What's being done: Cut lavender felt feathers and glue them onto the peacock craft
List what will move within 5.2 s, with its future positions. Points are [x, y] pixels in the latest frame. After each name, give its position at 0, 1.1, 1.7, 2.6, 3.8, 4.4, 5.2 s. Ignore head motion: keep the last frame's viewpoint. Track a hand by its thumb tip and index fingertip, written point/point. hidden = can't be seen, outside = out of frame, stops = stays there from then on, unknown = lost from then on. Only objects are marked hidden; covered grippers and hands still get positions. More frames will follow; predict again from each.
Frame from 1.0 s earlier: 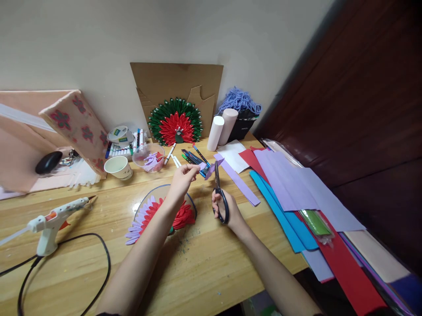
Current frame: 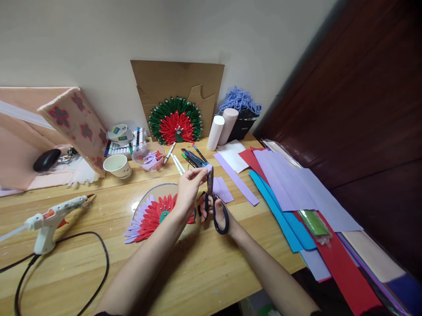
black-handled scissors: [212, 197] [214, 195] [207, 188] hidden [190, 192] stops
small lavender felt feather: [208, 168] [210, 171] [195, 168] [157, 167] [178, 164] stops
left hand: [209, 169]/[208, 169] [210, 171]/[209, 173] [197, 167]/[194, 169] [155, 163]/[160, 161] [177, 166]/[179, 166] [181, 171]/[186, 171] [179, 167]/[179, 170]
right hand: [219, 200]/[200, 207] [214, 198]/[205, 206] [197, 193]/[203, 196] unknown

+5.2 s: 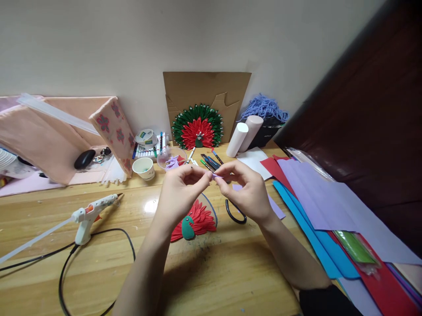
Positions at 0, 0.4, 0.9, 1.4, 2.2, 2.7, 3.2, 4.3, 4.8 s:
left hand: [216, 176]/[214, 178] [218, 177]/[218, 178] [216, 182]/[221, 176] [214, 180]/[218, 177] [210, 181]/[214, 179] [212, 182]/[216, 181] [215, 183]/[217, 184] [216, 188]/[217, 188] [218, 182]/[217, 186]
right hand: [217, 180]/[217, 175] [218, 178]/[221, 180] [218, 177]/[218, 181] [220, 178]/[219, 176] [222, 180]/[217, 181] [225, 179]/[219, 182] [226, 181]/[220, 184] [222, 188]/[216, 188] [224, 190]/[216, 188]

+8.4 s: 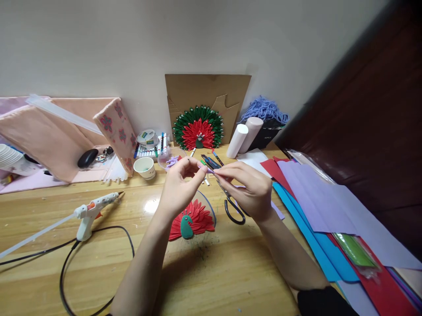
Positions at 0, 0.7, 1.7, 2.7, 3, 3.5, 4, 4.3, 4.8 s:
left hand: [208, 167]/[205, 170] [211, 165]/[208, 166] [213, 168]/[209, 160] [208, 169]/[206, 164] stops
right hand: [221, 176]/[213, 174] [220, 176]/[217, 178] [221, 176]/[218, 175] [221, 179]/[215, 176] [217, 177]/[215, 174] [215, 178]/[215, 176] [214, 178]/[216, 176] [219, 176]/[221, 166] [222, 177]/[219, 175]

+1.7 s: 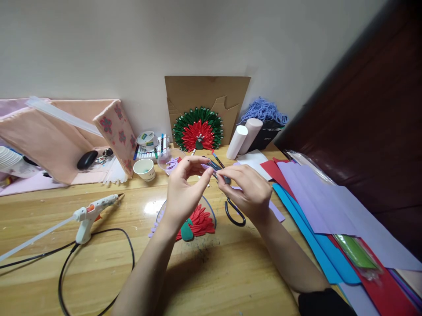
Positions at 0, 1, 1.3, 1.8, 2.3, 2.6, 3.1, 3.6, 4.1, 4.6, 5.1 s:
left hand: [213, 169]/[209, 161] [208, 171]/[206, 166] [208, 172]/[207, 165] [209, 171]/[207, 165] [213, 171]/[208, 166] [213, 170]/[206, 163] [212, 169]/[206, 164] [212, 167]/[212, 170] [214, 169]/[214, 176] [215, 172]/[216, 176] [218, 176]/[217, 179]
right hand: [221, 178]/[218, 176] [221, 181]/[215, 178] [218, 179]/[215, 175] [215, 180]/[215, 178] [215, 180]/[216, 178] [219, 178]/[221, 167] [223, 178]/[219, 177] [222, 175]/[221, 173] [219, 175]/[216, 173] [219, 175]/[216, 174] [220, 176]/[221, 174]

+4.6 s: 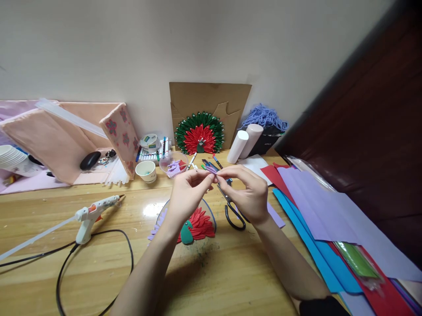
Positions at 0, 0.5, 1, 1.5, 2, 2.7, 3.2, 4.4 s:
right hand: [221, 179]/[217, 177] [221, 179]/[222, 177] [221, 180]/[221, 178] [221, 180]/[222, 178] [223, 180]/[223, 176] [225, 181]/[224, 180] [224, 182]/[223, 182] [225, 182]/[223, 184]

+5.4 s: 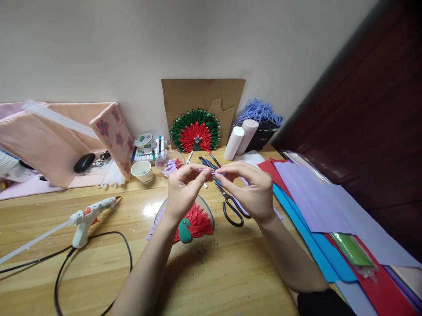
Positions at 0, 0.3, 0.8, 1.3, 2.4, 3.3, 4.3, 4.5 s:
small lavender felt feather: [210, 170] [210, 171] [210, 174] [206, 176] [135, 222] [73, 266] [34, 271] [38, 266]
white hot glue gun: [88, 216] [88, 216] [88, 216] [88, 216] [88, 216] [88, 216] [71, 245] [67, 252]
left hand: [211, 171]/[211, 173] [212, 172]/[212, 172] [209, 168]/[209, 175] [208, 171]/[205, 173] [128, 226]/[132, 223] [61, 272]/[82, 267] [26, 278]/[40, 275] [30, 272]/[43, 269]
right hand: [218, 176]/[216, 173] [219, 176]/[217, 175] [218, 177]/[216, 178] [215, 181]/[210, 181] [178, 209]/[178, 210] [77, 266]/[81, 264] unknown

